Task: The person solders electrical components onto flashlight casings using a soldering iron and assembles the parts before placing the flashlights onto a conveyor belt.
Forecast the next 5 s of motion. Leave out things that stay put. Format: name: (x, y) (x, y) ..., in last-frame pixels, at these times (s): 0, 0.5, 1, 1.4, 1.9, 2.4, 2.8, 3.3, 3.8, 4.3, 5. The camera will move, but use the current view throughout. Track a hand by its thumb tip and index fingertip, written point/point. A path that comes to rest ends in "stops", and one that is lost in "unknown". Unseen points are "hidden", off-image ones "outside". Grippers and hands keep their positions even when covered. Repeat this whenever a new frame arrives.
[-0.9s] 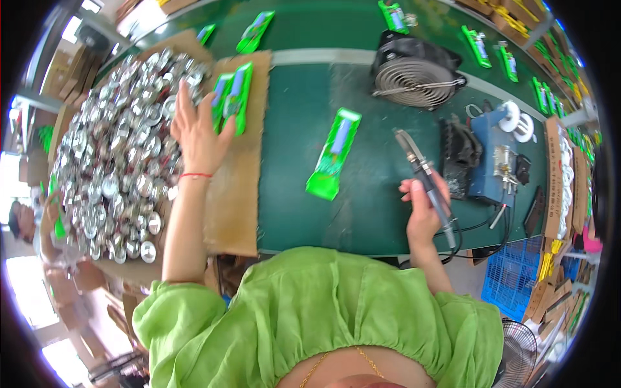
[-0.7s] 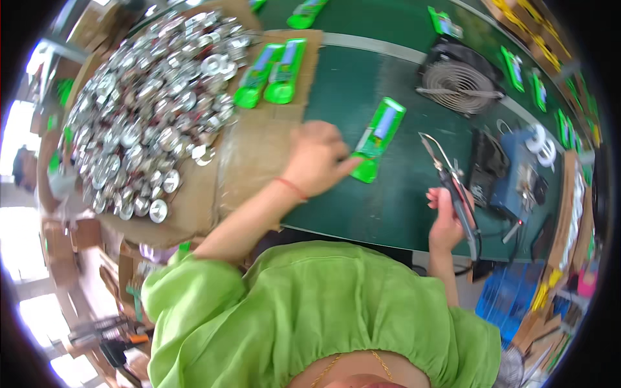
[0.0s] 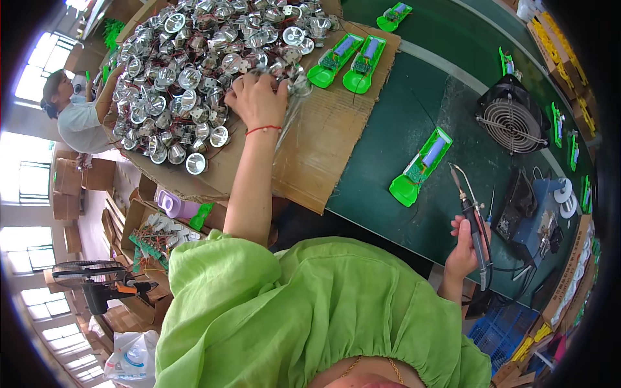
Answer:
soldering iron: (472, 215) (467, 223) (466, 231) (445, 230) (441, 221) (461, 230) (455, 230) (440, 226) (453, 226) (466, 226) (465, 227)
silver reflector with wires: hidden (370, 131) (370, 136) (375, 164) (378, 197) (376, 196) (380, 194) (406, 142) (426, 94) (439, 55) (439, 55)
left hand: (287, 85)/(273, 88) (338, 136)/(330, 134) (370, 154)/(374, 149) (399, 182)/(389, 182) (404, 178)/(395, 177) (403, 178)/(392, 177) (402, 201)/(411, 191) (403, 184)/(397, 180) (402, 183)/(395, 181) (401, 172)/(394, 173) (386, 53)/(373, 34)
right hand: (467, 222)/(475, 213) (463, 230)/(473, 221) (461, 239)/(472, 228) (436, 234)/(446, 222) (437, 227)/(444, 216) (457, 237)/(467, 225) (451, 239)/(461, 226) (435, 233)/(445, 223) (451, 235)/(461, 223) (463, 232)/(471, 222) (461, 232)/(468, 223)

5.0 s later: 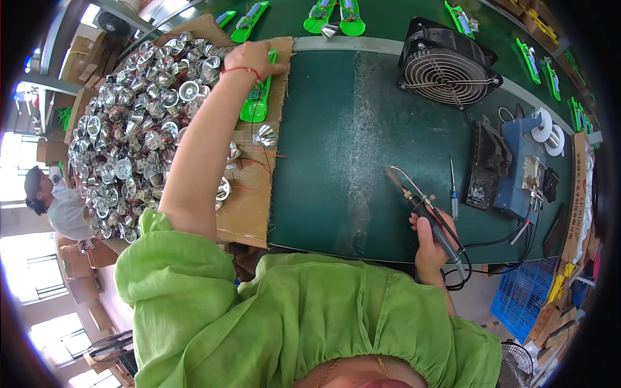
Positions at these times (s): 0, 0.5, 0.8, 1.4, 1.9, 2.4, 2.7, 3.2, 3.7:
soldering iron: (425, 213) (435, 214) (424, 212) (400, 221) (397, 215) (395, 212) (395, 212) (395, 212) (401, 213)
green flashlight casing: (258, 89) (343, 158) (351, 155) stops
silver reflector with wires: (264, 136) (264, 136) (264, 136) (310, 200) (316, 201) (321, 203) (319, 201) (316, 198) hidden
silver reflector with wires: (232, 152) (232, 152) (232, 169) (225, 151) stops
left hand: (283, 61)/(265, 47) (364, 140)/(349, 113) (245, 167)/(240, 152) (323, 188)/(325, 178) (342, 180)/(333, 181) (341, 182)/(330, 183) stops
right hand: (421, 221)/(428, 207) (434, 223)/(442, 208) (424, 221)/(432, 206) (397, 231)/(404, 216) (392, 224)/(403, 210) (392, 221)/(402, 208) (391, 222)/(401, 210) (392, 221)/(402, 208) (398, 222)/(408, 207)

